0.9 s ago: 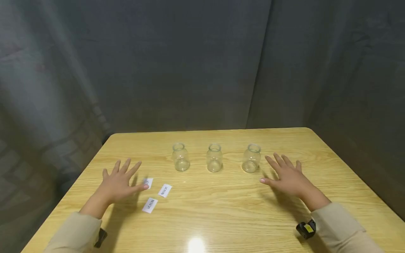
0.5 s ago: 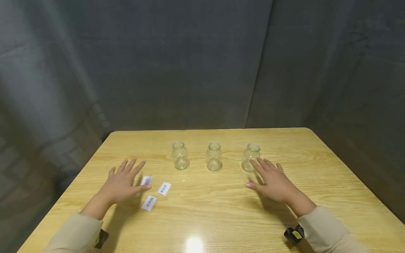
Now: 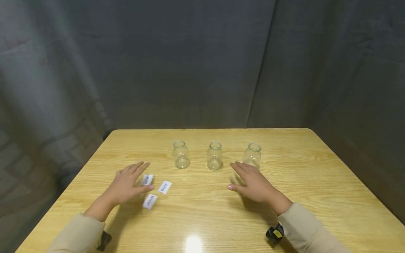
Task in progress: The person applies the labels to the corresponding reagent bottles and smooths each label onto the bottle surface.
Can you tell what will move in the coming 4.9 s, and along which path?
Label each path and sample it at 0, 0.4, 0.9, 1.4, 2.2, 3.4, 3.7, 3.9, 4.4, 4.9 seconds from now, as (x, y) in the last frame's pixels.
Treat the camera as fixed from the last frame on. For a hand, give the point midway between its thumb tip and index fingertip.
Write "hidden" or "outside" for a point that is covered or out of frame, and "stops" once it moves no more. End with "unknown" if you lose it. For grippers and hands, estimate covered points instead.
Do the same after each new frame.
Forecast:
white printed label: (165, 187) (165, 187) (165, 187) (165, 187) (165, 187) (166, 185) (166, 186) (167, 185) (173, 180) (180, 174)
left hand: (151, 176) (154, 178) (158, 182) (160, 184) (163, 186) (166, 186) (166, 184) (166, 181) (172, 176) (178, 172)
right hand: (232, 175) (218, 178) (204, 179) (191, 182) (175, 183) (171, 183) (171, 182) (173, 181) (178, 177) (184, 176)

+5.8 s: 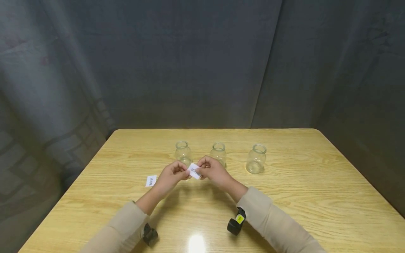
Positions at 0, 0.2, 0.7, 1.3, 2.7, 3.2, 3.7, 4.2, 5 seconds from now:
white printed label: (195, 171) (197, 172) (203, 172) (206, 177) stops
left hand: (190, 173) (192, 175) (198, 176) (201, 179) (202, 180) (203, 179) (205, 180) (206, 180) (201, 179)
right hand: (198, 170) (200, 171) (206, 171) (208, 174) (212, 176) (208, 180) (206, 182) (206, 182) (209, 179)

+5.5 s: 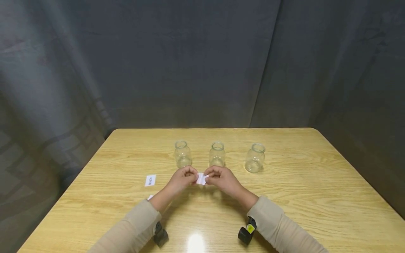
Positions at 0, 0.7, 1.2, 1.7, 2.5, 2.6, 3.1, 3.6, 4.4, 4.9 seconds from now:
white printed label: (202, 179) (202, 179) (207, 180) (206, 180) (202, 178) (201, 178) (198, 174) (193, 172) (186, 165) (185, 163)
glossy white backing paper: hidden (198, 180) (199, 182) (201, 189) (204, 198) stops
left hand: (199, 178) (199, 179) (198, 182) (200, 186) (198, 178) (198, 178) (194, 175) (190, 173) (182, 167) (181, 165)
right hand: (206, 179) (208, 178) (211, 178) (210, 177) (204, 174) (203, 174) (203, 174) (199, 172) (192, 165) (191, 162)

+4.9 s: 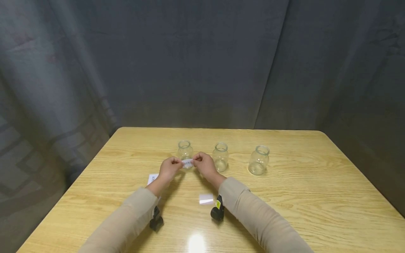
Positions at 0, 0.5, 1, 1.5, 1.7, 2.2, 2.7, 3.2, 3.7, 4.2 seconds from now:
left hand: (184, 165) (183, 163) (183, 163) (183, 163) (183, 163) (182, 158) (181, 159) (181, 160) (180, 160) (172, 162)

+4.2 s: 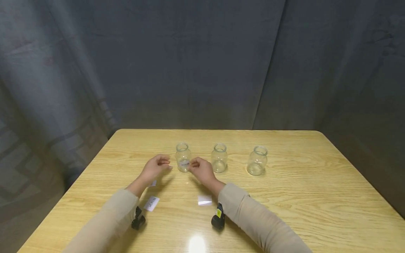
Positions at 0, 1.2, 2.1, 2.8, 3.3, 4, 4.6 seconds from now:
white printed label: (154, 183) (154, 183) (151, 180) (153, 182) (153, 182) (160, 175) (170, 168)
left hand: (171, 164) (158, 170) (151, 181) (153, 183) (152, 182) (157, 174) (166, 167)
right hand: (190, 167) (172, 173) (161, 180) (161, 181) (161, 181) (164, 179) (174, 171)

